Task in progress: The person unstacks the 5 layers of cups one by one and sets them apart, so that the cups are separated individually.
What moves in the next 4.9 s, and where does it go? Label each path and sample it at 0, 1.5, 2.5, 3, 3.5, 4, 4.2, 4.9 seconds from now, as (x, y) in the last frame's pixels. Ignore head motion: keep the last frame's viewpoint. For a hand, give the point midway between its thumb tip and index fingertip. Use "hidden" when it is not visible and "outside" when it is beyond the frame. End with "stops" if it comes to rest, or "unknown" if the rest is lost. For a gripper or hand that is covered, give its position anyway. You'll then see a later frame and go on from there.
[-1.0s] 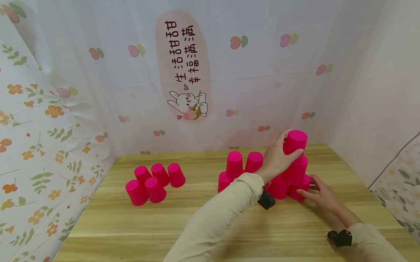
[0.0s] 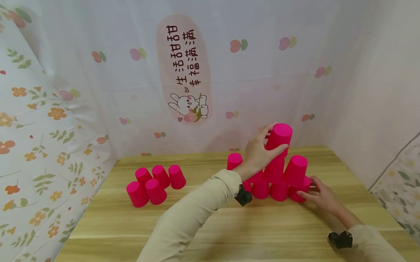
pink plastic cup: (280, 137) (174, 179) (171, 191) (171, 191) (171, 190) (169, 193) stops
left hand: (284, 134) (180, 174) (172, 187) (172, 187) (171, 184) (187, 167) (198, 162) (238, 160)

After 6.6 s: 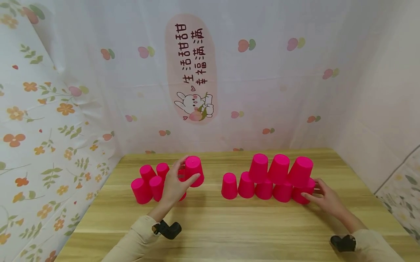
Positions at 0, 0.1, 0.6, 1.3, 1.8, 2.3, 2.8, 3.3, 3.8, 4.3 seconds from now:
pink plastic cup: (194, 171) (187, 172) (140, 179) (128, 207) (132, 209) stops
left hand: (196, 166) (189, 167) (138, 175) (124, 202) (129, 205) (130, 204) (128, 201) (137, 174) (188, 156) (240, 154)

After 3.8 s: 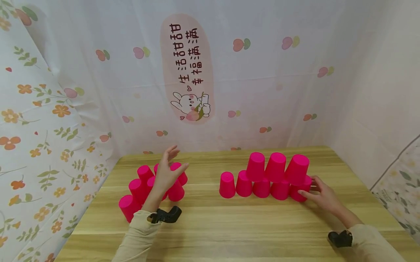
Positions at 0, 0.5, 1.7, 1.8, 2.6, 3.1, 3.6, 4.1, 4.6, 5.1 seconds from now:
pink plastic cup: (256, 166) (256, 166) (256, 166) (256, 165) (225, 171) (188, 195) (158, 208) (151, 207) stops
left hand: (184, 155) (236, 153) (261, 163) (261, 163) (230, 167) (190, 191) (161, 203) (151, 203) stops

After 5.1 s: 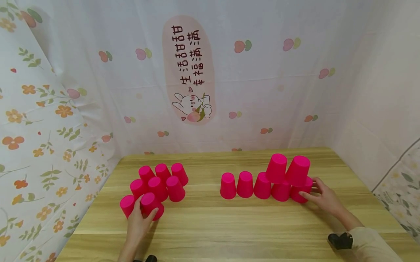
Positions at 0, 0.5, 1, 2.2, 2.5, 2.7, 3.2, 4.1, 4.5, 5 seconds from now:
pink plastic cup: (277, 167) (277, 167) (277, 167) (277, 167) (278, 167) (277, 167) (277, 167) (250, 166) (222, 172) (192, 195)
left hand: (151, 203) (150, 196) (168, 175) (279, 156) (285, 159) (283, 161) (283, 161) (255, 158) (225, 165) (195, 189)

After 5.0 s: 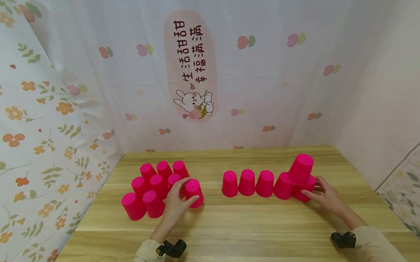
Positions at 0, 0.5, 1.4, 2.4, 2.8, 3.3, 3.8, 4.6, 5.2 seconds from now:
pink plastic cup: (194, 194) (174, 200) (173, 203) (179, 197) stops
left hand: (197, 187) (175, 196) (172, 198) (181, 181) (216, 177) (262, 187) (295, 186) (313, 162) (314, 164)

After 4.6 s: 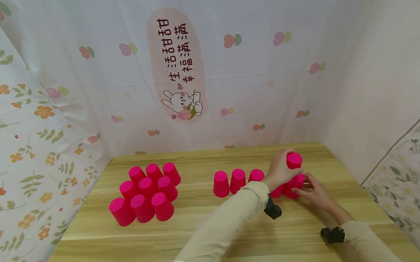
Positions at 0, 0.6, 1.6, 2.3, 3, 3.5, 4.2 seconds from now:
pink plastic cup: (293, 164) (293, 166) (258, 187) (198, 172) (189, 167) (188, 172) (188, 173)
left hand: (301, 160) (302, 162) (266, 180) (202, 165) (191, 160) (190, 165) (189, 166)

